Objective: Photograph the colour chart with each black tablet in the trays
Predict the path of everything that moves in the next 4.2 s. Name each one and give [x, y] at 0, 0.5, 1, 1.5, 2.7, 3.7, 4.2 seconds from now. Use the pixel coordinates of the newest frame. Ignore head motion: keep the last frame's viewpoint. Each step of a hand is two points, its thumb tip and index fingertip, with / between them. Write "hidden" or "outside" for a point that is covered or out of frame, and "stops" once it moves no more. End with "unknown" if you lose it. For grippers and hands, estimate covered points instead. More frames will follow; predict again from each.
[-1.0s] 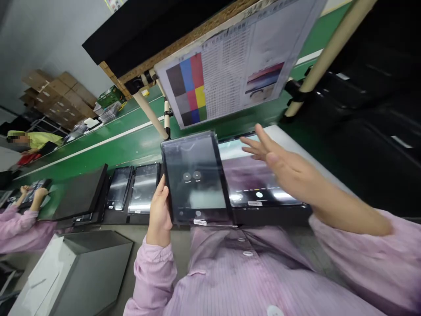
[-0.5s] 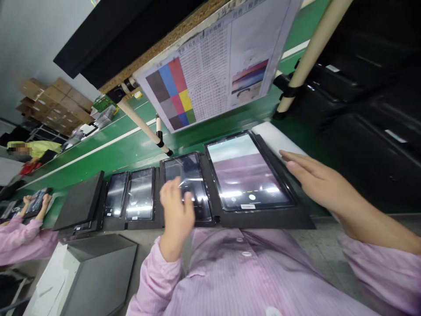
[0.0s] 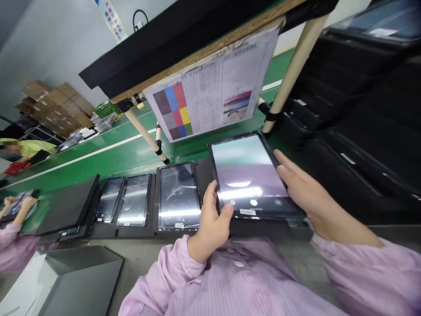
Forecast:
black tablet: [250, 176] [216, 157] [212, 153] [208, 154] [232, 191] stops
left hand: [227, 201]/[213, 180] [210, 213]/[169, 181] [213, 202]/[164, 182] [205, 206]/[166, 184] [201, 206]/[194, 184] [182, 204]/[185, 195] [186, 202]/[188, 192]
right hand: [272, 164]/[273, 151] [275, 156]/[236, 155] [256, 154]/[228, 158] [261, 156]/[228, 158] [260, 161]/[258, 145] [257, 191]/[247, 189] [263, 192]/[252, 183]

